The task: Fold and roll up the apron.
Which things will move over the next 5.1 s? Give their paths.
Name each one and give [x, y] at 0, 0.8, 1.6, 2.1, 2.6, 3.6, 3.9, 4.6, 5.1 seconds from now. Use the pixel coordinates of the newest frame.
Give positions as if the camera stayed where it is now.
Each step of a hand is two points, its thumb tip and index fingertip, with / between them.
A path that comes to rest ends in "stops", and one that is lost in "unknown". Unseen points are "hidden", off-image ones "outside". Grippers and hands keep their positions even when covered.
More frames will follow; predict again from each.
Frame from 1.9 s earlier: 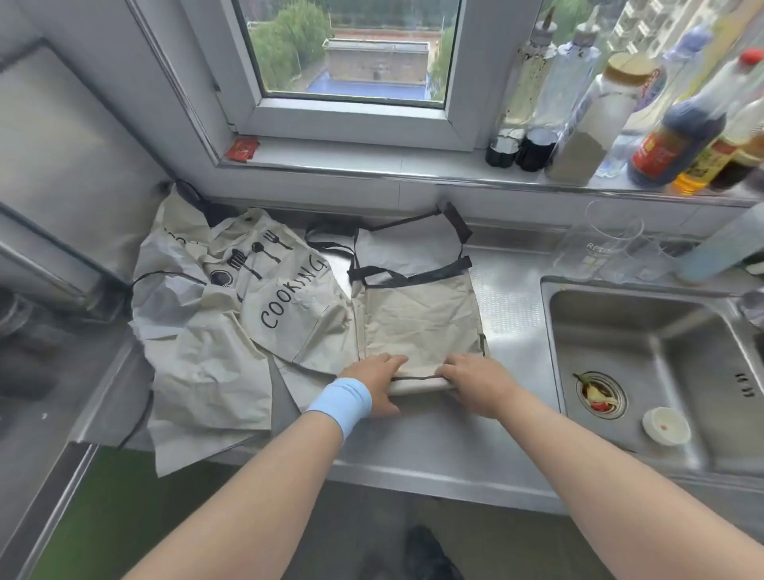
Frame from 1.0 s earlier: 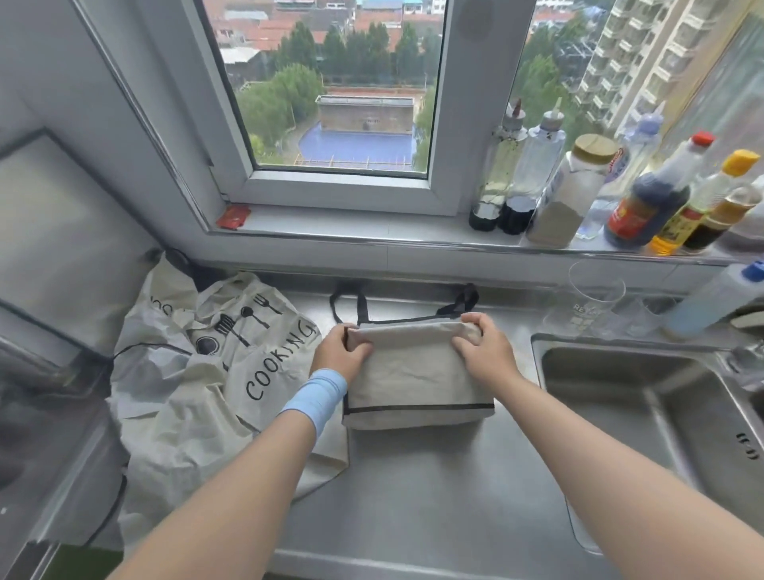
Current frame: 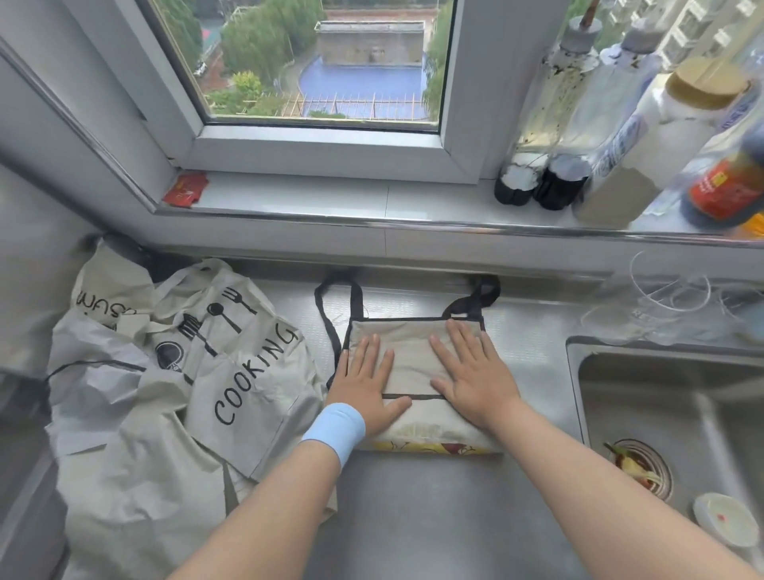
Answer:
beige cartoon bear apron with black straps: [418, 385] [414, 406] [412, 382] [416, 380] [398, 389] [408, 397] [407, 391] [421, 395] [414, 393]
left hand: [408, 394]/[391, 343] [384, 462]/[386, 422] [366, 368]/[364, 360] [407, 377]/[407, 343] [362, 393]/[367, 354] [374, 396]/[371, 385] [372, 381]/[373, 364] [383, 389]/[394, 358] [399, 427]/[390, 394]
right hand: [432, 377]/[439, 342] [450, 434]/[458, 430] [445, 356]/[465, 351] [427, 354]/[436, 332] [425, 382]/[425, 341] [441, 383]/[459, 388] [440, 378]/[457, 360] [457, 387]/[459, 355] [445, 425]/[453, 406]

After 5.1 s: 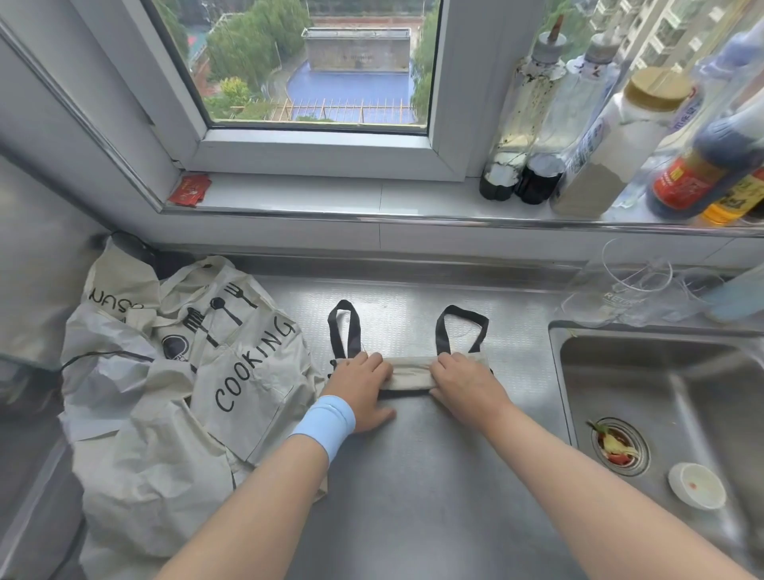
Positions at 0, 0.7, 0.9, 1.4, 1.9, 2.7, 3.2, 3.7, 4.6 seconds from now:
beige cartoon bear apron with black straps: [409, 374] [405, 365] [406, 364] [404, 368] [397, 370] [421, 365] [421, 365] [420, 358] [403, 382]
left hand: [396, 406]/[387, 376] [374, 357]/[373, 360] [373, 349]/[369, 355] [333, 378]/[361, 361] [345, 329]/[344, 319] [392, 360]/[409, 349] [395, 376]/[413, 368] [375, 374]/[394, 367] [363, 398]/[369, 388]
right hand: [439, 403]/[446, 386] [433, 362]/[452, 364] [434, 361]/[450, 367] [435, 368]/[433, 360] [442, 371]/[436, 370] [447, 360]/[432, 361] [442, 318]/[460, 305] [504, 334]/[504, 338] [436, 385]/[443, 381]

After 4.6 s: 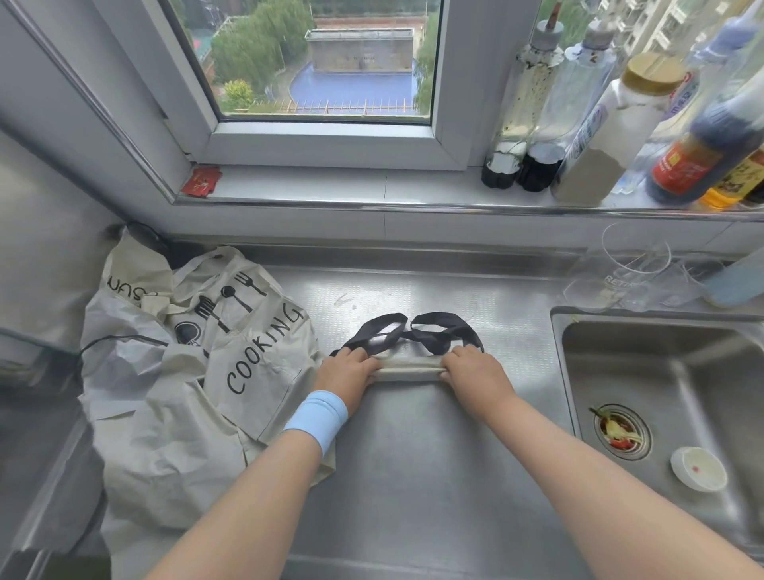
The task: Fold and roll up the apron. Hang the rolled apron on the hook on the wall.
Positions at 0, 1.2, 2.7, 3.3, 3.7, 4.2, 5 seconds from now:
beige cartoon bear apron with black straps: [408, 365] [407, 345] [185, 288] [173, 238] [198, 131] [199, 93] outside
left hand: [369, 380]/[375, 372] [379, 354]/[392, 353] [192, 338]/[179, 333] [204, 302]/[229, 207] [241, 205]/[199, 73] [236, 154]/[229, 125] [8, 87]/[15, 92]
right hand: [440, 367]/[447, 364] [431, 356]/[418, 326] [258, 267]/[227, 222] [169, 216]/[153, 212] [141, 103]/[169, 97] [167, 22]/[197, 29] [211, 40]/[280, 79]

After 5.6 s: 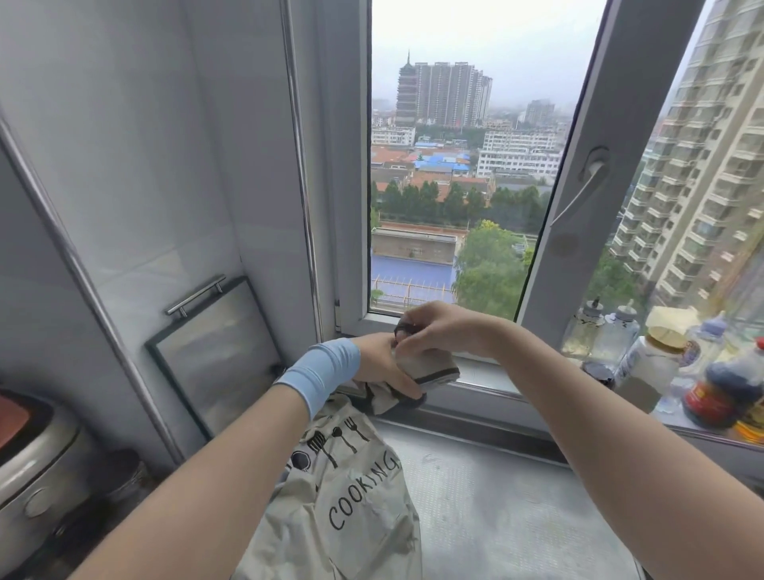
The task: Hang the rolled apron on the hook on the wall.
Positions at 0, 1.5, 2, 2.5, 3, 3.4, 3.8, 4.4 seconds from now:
beige cartoon bear apron with black straps: [412, 371] [412, 310] [366, 325] [383, 339] [385, 355] [390, 362] [398, 361] [390, 371]
left hand: [423, 397]/[419, 365] [407, 289]/[419, 293] [363, 311]/[359, 302] [386, 333]/[389, 304] [387, 352]/[395, 318] [392, 357]/[404, 328] [401, 336]/[407, 326] [395, 330]/[394, 334]
right hand: [397, 349]/[402, 348] [412, 361]/[409, 325] [456, 325]/[462, 335] [396, 315]/[394, 321] [384, 333]/[391, 330] [389, 336]/[387, 339] [405, 333]/[398, 339] [389, 341]/[394, 352]

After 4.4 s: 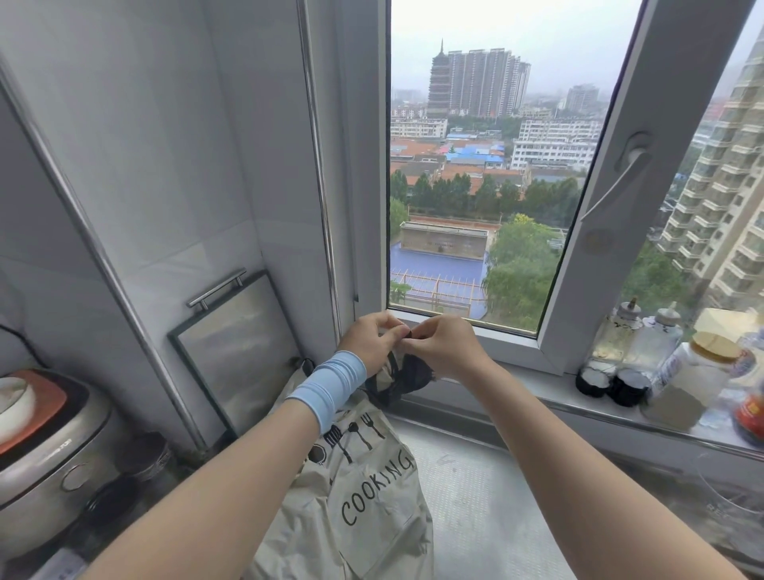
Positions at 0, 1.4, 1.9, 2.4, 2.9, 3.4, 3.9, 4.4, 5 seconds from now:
beige cartoon bear apron with black straps: [401, 371] [348, 381] [309, 309] [287, 253] [268, 245] [273, 227] [275, 126] [253, 61] [268, 87]
left hand: [407, 329]/[406, 332] [332, 370]/[331, 365] [306, 280]/[308, 287] [257, 233]/[269, 232] [229, 240]/[232, 239] [243, 151]/[256, 147] [233, 5]/outside outside [233, 32]/[239, 22]
right hand: [400, 340]/[405, 351] [335, 272]/[327, 286] [304, 205]/[300, 220] [273, 232]/[290, 220] [234, 188]/[248, 191] [242, 138]/[241, 146] outside outside outside/[260, 3]

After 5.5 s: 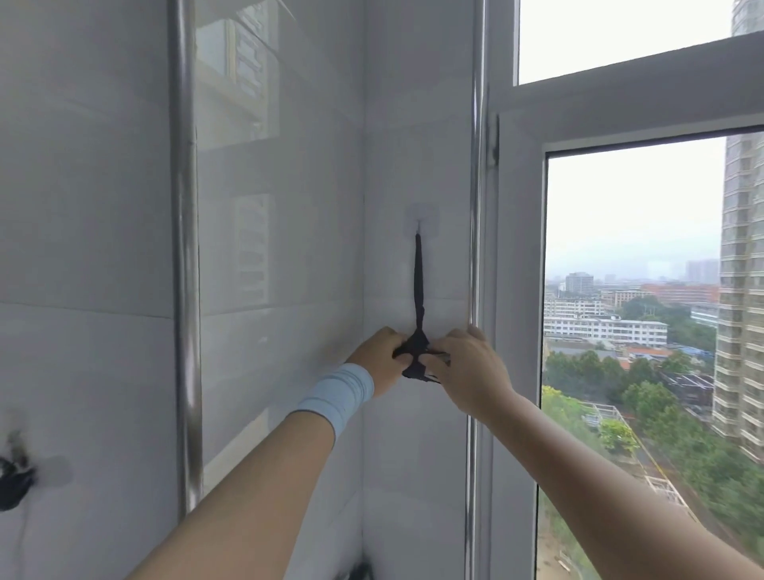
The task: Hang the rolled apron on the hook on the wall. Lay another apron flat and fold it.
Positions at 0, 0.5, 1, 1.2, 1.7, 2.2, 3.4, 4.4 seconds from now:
left hand: [405, 354]/[408, 359] [398, 342]/[396, 328] outside outside outside outside outside outside
right hand: [425, 350]/[424, 351] [444, 343]/[435, 334] outside outside outside outside outside outside

